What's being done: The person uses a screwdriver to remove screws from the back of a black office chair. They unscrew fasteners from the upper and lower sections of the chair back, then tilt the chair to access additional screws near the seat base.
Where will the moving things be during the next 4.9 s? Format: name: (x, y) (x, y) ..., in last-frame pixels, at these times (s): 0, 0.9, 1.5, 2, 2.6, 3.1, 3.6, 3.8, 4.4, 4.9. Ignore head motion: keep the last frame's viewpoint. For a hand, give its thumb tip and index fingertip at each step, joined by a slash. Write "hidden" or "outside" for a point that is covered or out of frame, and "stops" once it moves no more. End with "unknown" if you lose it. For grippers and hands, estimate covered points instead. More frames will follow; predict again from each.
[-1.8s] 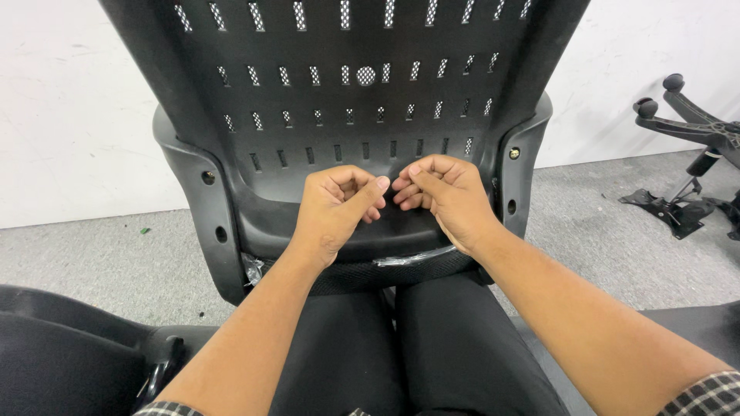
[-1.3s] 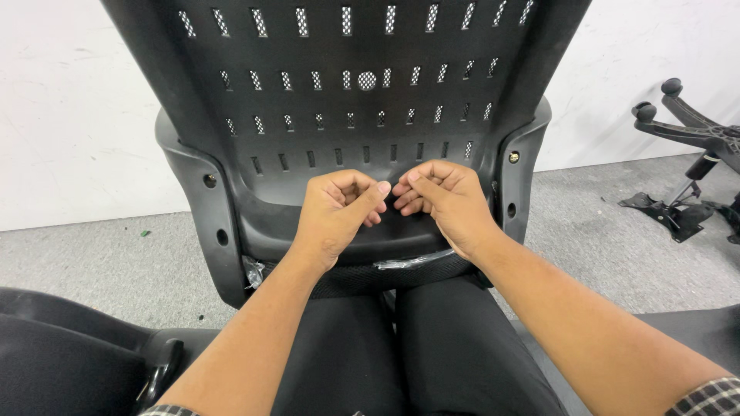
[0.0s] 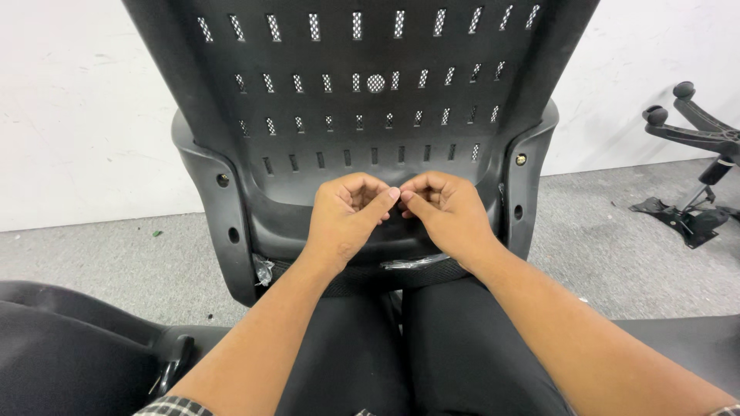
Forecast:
black-handled screwdriver: hidden hidden outside outside outside outside (638, 368) (637, 355) (542, 264) (494, 269)
left hand: (395, 191)/(394, 197) (432, 240)/(427, 211) (565, 309)/(564, 274) (615, 354)/(602, 331) (592, 393)/(573, 363) (596, 384)/(573, 356) (587, 307)/(567, 330) (584, 296)/(566, 320) (503, 240)/(499, 259) (440, 218)/(441, 237)
right hand: (404, 195)/(398, 194) (461, 231)/(454, 207) (574, 274)/(568, 264) (626, 331)/(620, 335) outside/(646, 406) (621, 400)/(619, 378) (583, 327)/(571, 321) (580, 317)/(565, 304) (512, 274)/(505, 264) (474, 277)/(464, 262)

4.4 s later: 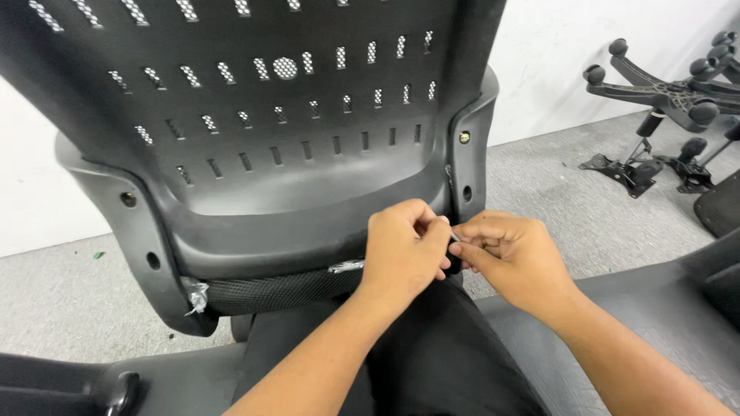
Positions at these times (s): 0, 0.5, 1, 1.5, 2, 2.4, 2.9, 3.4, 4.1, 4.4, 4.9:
black-handled screwdriver: (462, 242) (410, 254) (394, 250) (380, 197) (365, 177) (353, 186) (358, 195) (434, 196) (555, 143) (549, 145) (531, 146)
black perforated office chair back: (289, 127) (289, 127) (289, 127) (289, 127) (289, 127) (289, 127) (289, 127) (289, 127) (275, 121) stops
left hand: (443, 218)/(442, 237) (378, 204)/(381, 223) (340, 193)/(347, 209) (308, 168)/(318, 182) (296, 166)/(305, 179) (301, 174)/(304, 177) (313, 185)/(318, 181) (347, 197)/(348, 180) (455, 146)/(436, 129) (454, 139)/(435, 138) (451, 140)/(434, 145)
right hand: (458, 250)/(451, 240) (420, 258)/(409, 245) (417, 270)/(408, 243) (431, 220)/(433, 190) (420, 191)/(422, 157) (413, 201)/(408, 173) (413, 212)/(409, 181) (475, 211)/(477, 188) (567, 195)/(560, 177) (563, 197)/(556, 178) (546, 199)/(537, 183)

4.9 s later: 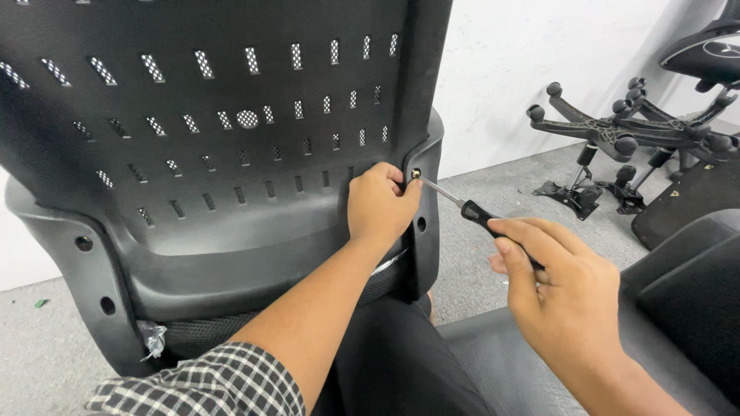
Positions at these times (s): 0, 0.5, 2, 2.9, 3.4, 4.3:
black-handled screwdriver: (476, 214) (457, 219) (468, 219) (469, 222) (462, 221) (461, 218)
left hand: (419, 181)/(404, 186) (428, 199)/(401, 190) (428, 184)/(417, 148) (427, 180)/(413, 181) stops
right hand: (505, 240)/(496, 225) (461, 241)/(463, 216) (485, 213)/(473, 228) (484, 218)/(479, 231) (462, 244)/(482, 229) (462, 247)/(479, 223)

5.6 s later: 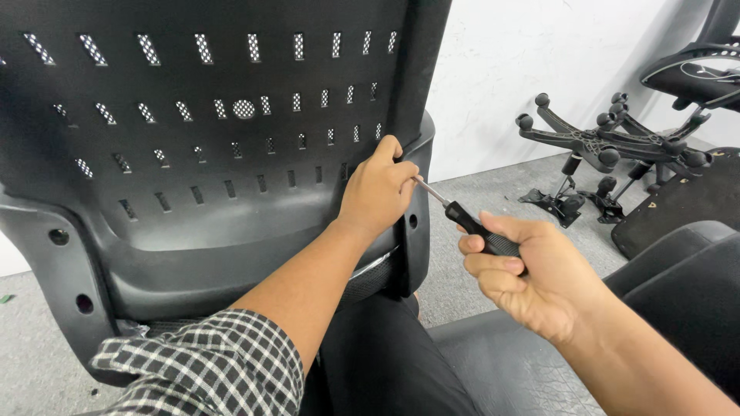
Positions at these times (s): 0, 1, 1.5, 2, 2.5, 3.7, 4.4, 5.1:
left hand: (416, 179)/(414, 178) (422, 191)/(413, 180) (419, 180)/(413, 180) (420, 180)/(412, 180) (417, 179)/(415, 179) (418, 179)/(415, 176) (423, 184)/(404, 141) (418, 175)/(397, 157)
right hand: (481, 213)/(479, 236) (491, 222)/(495, 235) (462, 245)/(474, 225) (492, 210)/(494, 233) (460, 235)/(469, 217) (489, 208)/(469, 224) (461, 230)/(460, 215) (458, 263)/(464, 212)

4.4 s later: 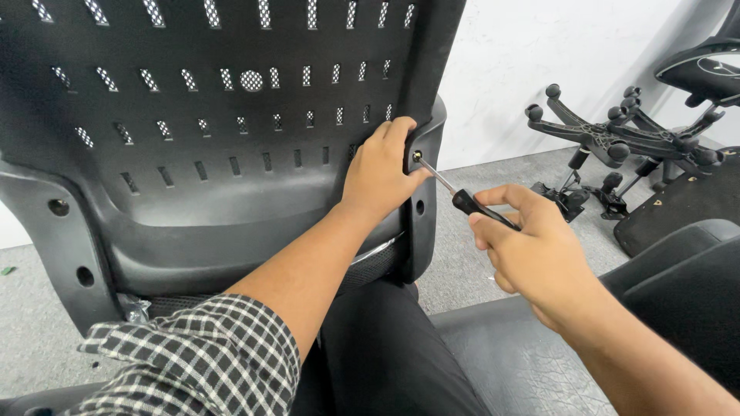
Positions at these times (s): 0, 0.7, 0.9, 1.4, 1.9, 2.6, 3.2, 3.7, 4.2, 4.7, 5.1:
black-handled screwdriver: (468, 203) (465, 206) (461, 196) (487, 204) (476, 205) (471, 207) (464, 204) (472, 202) (465, 200) (467, 211) (467, 211)
left hand: (431, 168)/(414, 122) (426, 159)/(405, 139) (427, 160)/(401, 147) (423, 161)/(402, 142) (441, 169)/(393, 132) (440, 164)/(406, 153) (440, 159)/(405, 159) (435, 155)/(400, 156) (437, 158)/(404, 158) (436, 157)/(402, 160) (426, 154)/(403, 166)
right hand: (471, 217)/(469, 201) (466, 250)/(474, 198) (462, 227)/(470, 185) (495, 232)/(502, 208) (484, 233)/(494, 207) (474, 230)/(486, 204) (465, 229)/(474, 198) (493, 204)/(484, 213) (467, 224)/(470, 189) (471, 233)/(466, 236) (464, 235)/(464, 238)

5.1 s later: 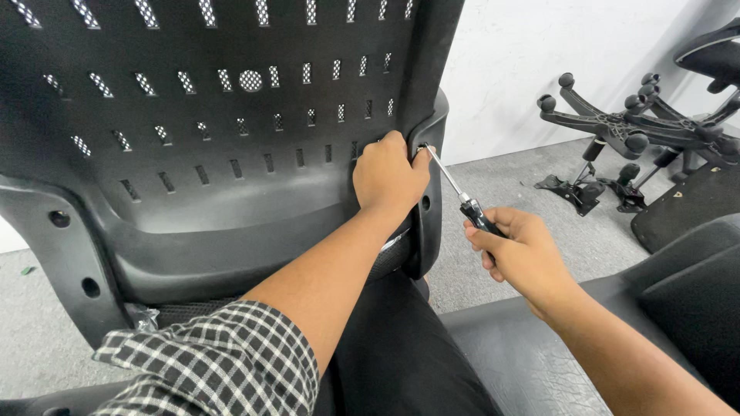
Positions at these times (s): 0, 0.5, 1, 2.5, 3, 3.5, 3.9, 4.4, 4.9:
black-handled screwdriver: (471, 209) (459, 184) (454, 194) (456, 181) (451, 191) (454, 205) (456, 210) (466, 265) (454, 284)
black perforated office chair back: (251, 138) (257, 137) (251, 142) (236, 156) (233, 160) (244, 148) (234, 155) (218, 154) (222, 135)
left hand: (428, 151)/(405, 163) (429, 148)/(407, 159) (426, 153)/(407, 168) (409, 189)/(389, 199) (405, 199)/(380, 200) (386, 220)/(372, 191) (411, 221)/(432, 133) (383, 232)/(429, 151) (409, 196)/(425, 170)
right hand: (468, 233)/(468, 236) (449, 211)/(448, 192) (436, 213)/(441, 219) (417, 206)/(423, 201) (415, 206)/(424, 207) (406, 220)/(414, 213) (417, 231)/(435, 208) (450, 282)/(455, 292) (456, 317)/(444, 288)

